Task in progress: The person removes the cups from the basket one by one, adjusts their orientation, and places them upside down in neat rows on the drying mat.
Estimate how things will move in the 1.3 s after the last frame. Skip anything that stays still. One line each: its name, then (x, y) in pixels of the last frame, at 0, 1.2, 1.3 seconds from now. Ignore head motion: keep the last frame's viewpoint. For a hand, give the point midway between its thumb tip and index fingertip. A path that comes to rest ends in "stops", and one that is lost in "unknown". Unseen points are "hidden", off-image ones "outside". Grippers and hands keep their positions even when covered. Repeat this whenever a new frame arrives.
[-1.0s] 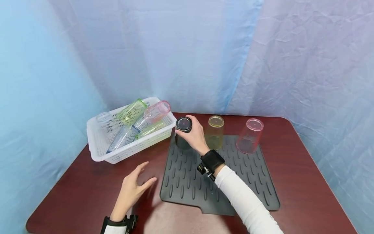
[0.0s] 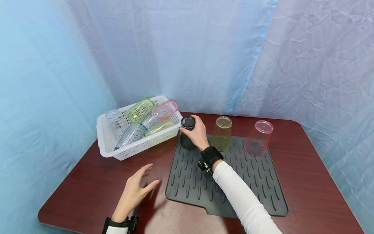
left hand: (158, 172) (158, 151) (159, 146)
right hand: (187, 122) (198, 118) (200, 120)

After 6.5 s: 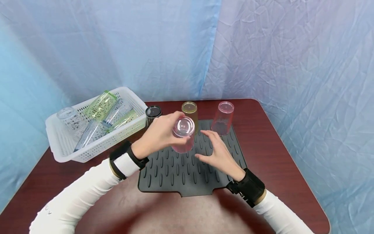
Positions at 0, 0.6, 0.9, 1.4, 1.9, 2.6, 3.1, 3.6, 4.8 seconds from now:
pink translucent cup: (183, 135) (193, 148) (193, 149) (207, 145) (223, 137) (230, 137) stops
left hand: (188, 128) (198, 142) (198, 144) (182, 150) (161, 156) (158, 161) (158, 162) (152, 156) (114, 121)
right hand: (200, 143) (193, 144) (194, 146) (207, 140) (224, 132) (232, 131) (232, 131) (232, 130) (238, 135)

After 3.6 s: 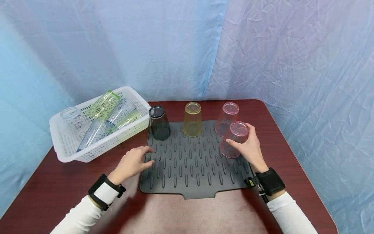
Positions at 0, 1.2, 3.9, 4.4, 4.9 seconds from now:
green translucent cup: (127, 120) (127, 120) hidden (127, 116) (123, 103)
left hand: (155, 157) (117, 121) unknown
right hand: (237, 132) (243, 137) (242, 152) (240, 153) (234, 154)

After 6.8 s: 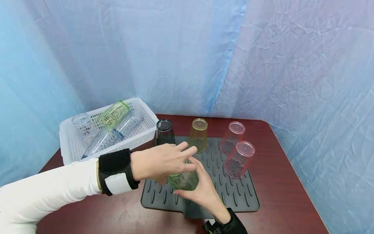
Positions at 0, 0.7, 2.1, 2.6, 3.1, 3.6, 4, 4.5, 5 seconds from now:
green translucent cup: hidden (189, 168) (200, 157) stops

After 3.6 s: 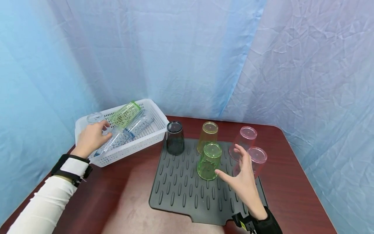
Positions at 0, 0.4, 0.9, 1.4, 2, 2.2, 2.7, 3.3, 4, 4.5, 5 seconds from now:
blue translucent cup: (113, 141) (113, 141) (113, 141) (115, 140) (118, 139) (120, 139) (111, 139) (106, 136) (132, 129) (155, 142) (183, 160)
left hand: (113, 130) (110, 127) (114, 135) (117, 135) (121, 135) (123, 135) (124, 134) (120, 131) (139, 125) (158, 139) (182, 159)
right hand: (226, 158) (222, 172) (208, 186) (201, 191) (211, 190) (213, 190) (212, 196) (211, 199) (211, 201) (208, 199) (194, 186)

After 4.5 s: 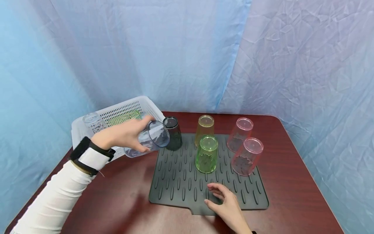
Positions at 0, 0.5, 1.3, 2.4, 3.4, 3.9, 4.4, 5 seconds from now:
blue translucent cup: (148, 138) (177, 155) (202, 167) (195, 172) (193, 167) (179, 161) (172, 154) (170, 153)
left hand: (154, 136) (178, 154) (200, 164) (197, 163) (179, 163) (156, 163) (137, 172) (134, 176)
right hand: (206, 191) (192, 180) (198, 175) (202, 177) (206, 169) (186, 160) (172, 153) (167, 150)

